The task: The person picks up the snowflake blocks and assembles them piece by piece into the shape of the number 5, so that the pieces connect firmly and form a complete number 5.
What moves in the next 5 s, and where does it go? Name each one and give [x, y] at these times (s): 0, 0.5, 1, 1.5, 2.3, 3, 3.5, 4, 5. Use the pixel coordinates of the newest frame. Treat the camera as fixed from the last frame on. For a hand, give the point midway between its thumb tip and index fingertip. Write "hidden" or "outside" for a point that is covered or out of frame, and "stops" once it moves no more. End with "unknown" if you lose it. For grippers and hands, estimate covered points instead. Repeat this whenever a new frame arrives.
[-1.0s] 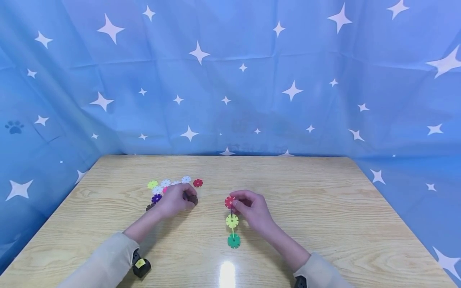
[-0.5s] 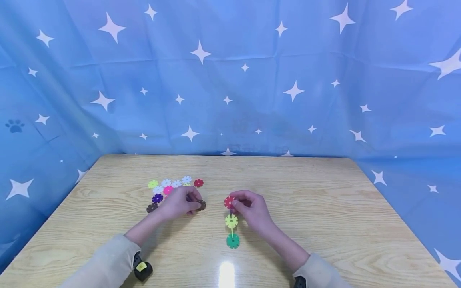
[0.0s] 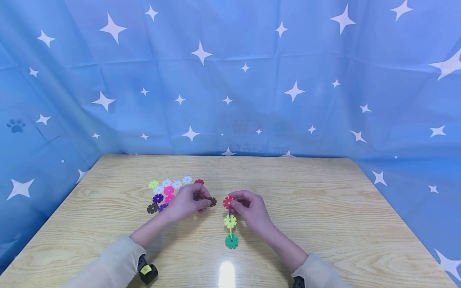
left hand: [215, 202] [219, 205] [220, 208] [220, 208] [220, 209] [221, 209] [210, 200] [205, 186] [205, 182]
right hand: [235, 201] [235, 202] [233, 202] [232, 205] [226, 204] stops

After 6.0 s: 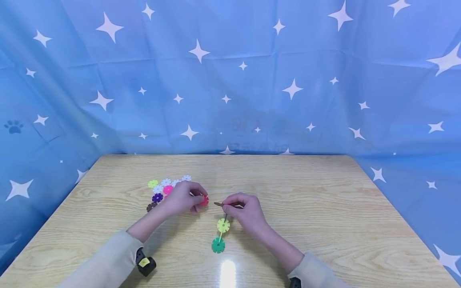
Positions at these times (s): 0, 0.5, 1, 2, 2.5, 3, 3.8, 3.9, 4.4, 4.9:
red snowflake block: [204, 201] [206, 203] [209, 206] [210, 210] stops
left hand: [211, 198] [212, 201] [215, 205] [217, 210] [217, 207] [214, 207] [216, 203] [217, 204] [214, 205] [213, 208]
right hand: [228, 206] [227, 207] [227, 208] [225, 213] [226, 212] [224, 212] [220, 208] [220, 208] stops

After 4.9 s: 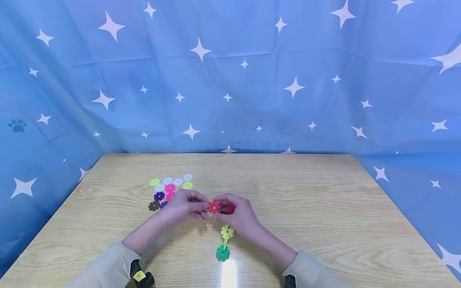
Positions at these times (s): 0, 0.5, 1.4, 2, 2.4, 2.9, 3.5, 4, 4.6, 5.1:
blue snowflake block: hidden hidden [185, 193] [192, 199] [204, 205] [208, 207] stops
left hand: [214, 206] [204, 195] [192, 194] [198, 200] [209, 205] [212, 208] stops

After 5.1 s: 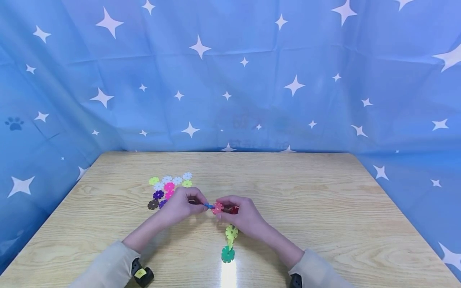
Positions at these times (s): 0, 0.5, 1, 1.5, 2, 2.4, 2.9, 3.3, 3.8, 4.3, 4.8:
red snowflake block: [217, 208] [219, 207] hidden hidden hidden hidden hidden hidden hidden hidden [222, 218]
pink snowflake block: [169, 194] [169, 194] [169, 194] [169, 194] [172, 195] [175, 197] [177, 200] [182, 207] [197, 209] [205, 209] [205, 209]
left hand: [213, 209] [216, 209] [201, 198] [179, 192] [179, 195] [182, 198] [186, 203] [192, 207] [204, 206] [212, 205] [211, 205]

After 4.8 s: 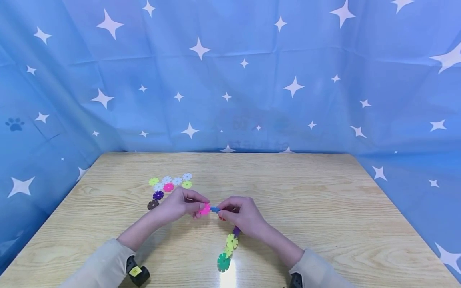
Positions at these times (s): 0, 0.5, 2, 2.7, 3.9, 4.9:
multicolored snowflake block assembly: [232, 240] [232, 242] [231, 241] [218, 256] [218, 242] [219, 240]
red snowflake block: [222, 218] [222, 220] [223, 217] [222, 227] [229, 216] [233, 217]
blue snowflake block: [215, 210] [214, 212] [216, 211] [217, 218] [229, 206] [233, 207]
pink snowflake block: [205, 210] [204, 211] [207, 208] [213, 211] [226, 197] [230, 199]
purple snowflake block: [164, 206] [164, 206] [164, 206] [164, 206] [165, 206] [189, 204]
left hand: [211, 206] [212, 208] [211, 207] [217, 207] [170, 207] [194, 206]
right hand: [223, 212] [221, 215] [223, 214] [221, 210] [234, 198] [238, 200]

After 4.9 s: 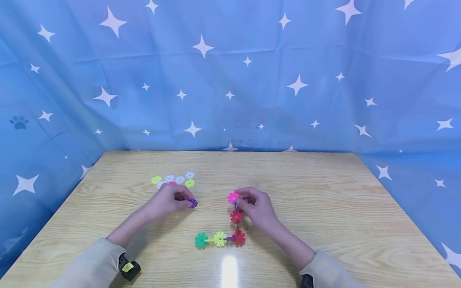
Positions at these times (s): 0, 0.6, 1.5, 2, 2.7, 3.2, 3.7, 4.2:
multicolored snowflake block assembly: [222, 239] [219, 241] [212, 242] [210, 240] [209, 241] stops
red snowflake block: [236, 216] [234, 218] [229, 220] [229, 222] stops
pink snowflake block: [233, 198] [231, 200] [230, 202] [231, 203] [226, 200] [226, 203] stops
purple snowflake block: [192, 203] [217, 201] [222, 202] [223, 202] [218, 200] stops
left hand: [197, 204] [220, 203] [226, 203] [226, 206] [222, 203] [219, 205] [202, 200] [174, 188]
right hand: [241, 199] [239, 199] [238, 201] [239, 204] [230, 197] [223, 205] stops

